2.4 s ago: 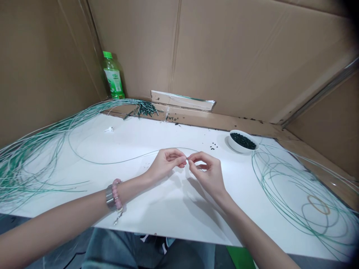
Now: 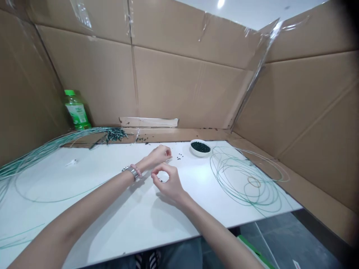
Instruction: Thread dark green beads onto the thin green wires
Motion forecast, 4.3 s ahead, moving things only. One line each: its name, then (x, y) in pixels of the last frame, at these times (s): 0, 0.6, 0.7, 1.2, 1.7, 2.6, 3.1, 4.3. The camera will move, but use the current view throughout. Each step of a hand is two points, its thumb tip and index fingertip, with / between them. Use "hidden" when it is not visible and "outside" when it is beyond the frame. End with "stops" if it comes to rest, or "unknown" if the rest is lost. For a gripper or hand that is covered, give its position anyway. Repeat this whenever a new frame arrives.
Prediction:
thin green wire: (90, 189) (100, 185) (94, 188) (96, 184) (98, 183) (96, 184) (94, 185) (93, 186)
left hand: (172, 157)/(170, 158) (177, 157)/(176, 159) (173, 156)/(172, 157) (151, 172)/(152, 172) (151, 173)/(151, 173) (152, 172)/(151, 174) stops
right hand: (154, 175)/(153, 177) (159, 170)/(157, 171) (161, 167)/(160, 169) (154, 174)/(154, 176) (152, 176)/(153, 177) (151, 172)/(152, 175) (150, 171)/(151, 176) (153, 174)/(152, 177)

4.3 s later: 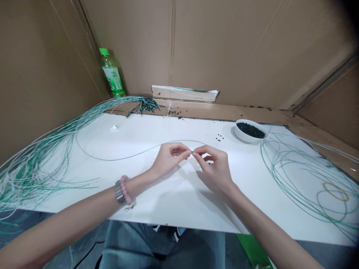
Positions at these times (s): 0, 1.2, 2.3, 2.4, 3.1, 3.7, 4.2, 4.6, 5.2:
thin green wire: (135, 155) (115, 163) (134, 158) (136, 155) (139, 152) stops
dark green bead: hidden hidden (193, 140) (192, 146) (189, 151) stops
left hand: (192, 154)/(191, 156) (198, 137)/(196, 139) (195, 140)/(193, 142) (194, 147)/(192, 148) (191, 151)/(191, 153) (191, 152)/(191, 152) (192, 153)/(190, 153) (191, 153)/(191, 155) (192, 155)/(189, 156)
right hand: (195, 154)/(192, 158) (191, 155)/(188, 157) (200, 148)/(197, 152) (198, 150)/(196, 153) (193, 155)/(192, 157) stops

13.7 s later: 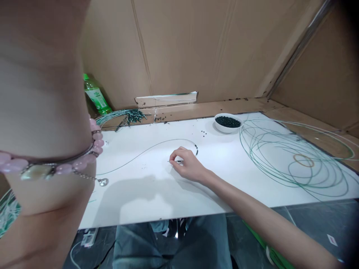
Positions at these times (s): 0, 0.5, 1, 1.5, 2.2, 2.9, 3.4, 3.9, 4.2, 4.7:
thin green wire: (137, 156) (138, 156) (138, 156) (132, 158) (132, 158) (131, 159) stops
right hand: (173, 162)/(172, 165) (173, 162)/(172, 165) (174, 157)/(173, 160) (177, 153)/(176, 155) (176, 156)/(176, 158) (177, 157)/(177, 158) (176, 157)/(176, 158) (176, 157)/(176, 158) (175, 156)/(175, 158) (174, 153)/(175, 156)

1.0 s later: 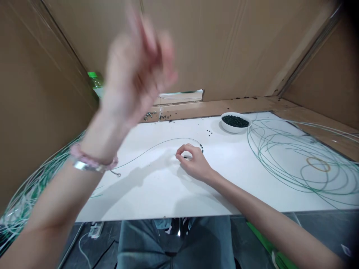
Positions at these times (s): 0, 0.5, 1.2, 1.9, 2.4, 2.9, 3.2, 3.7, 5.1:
thin green wire: (143, 153) (138, 155) (137, 155) (136, 156) stops

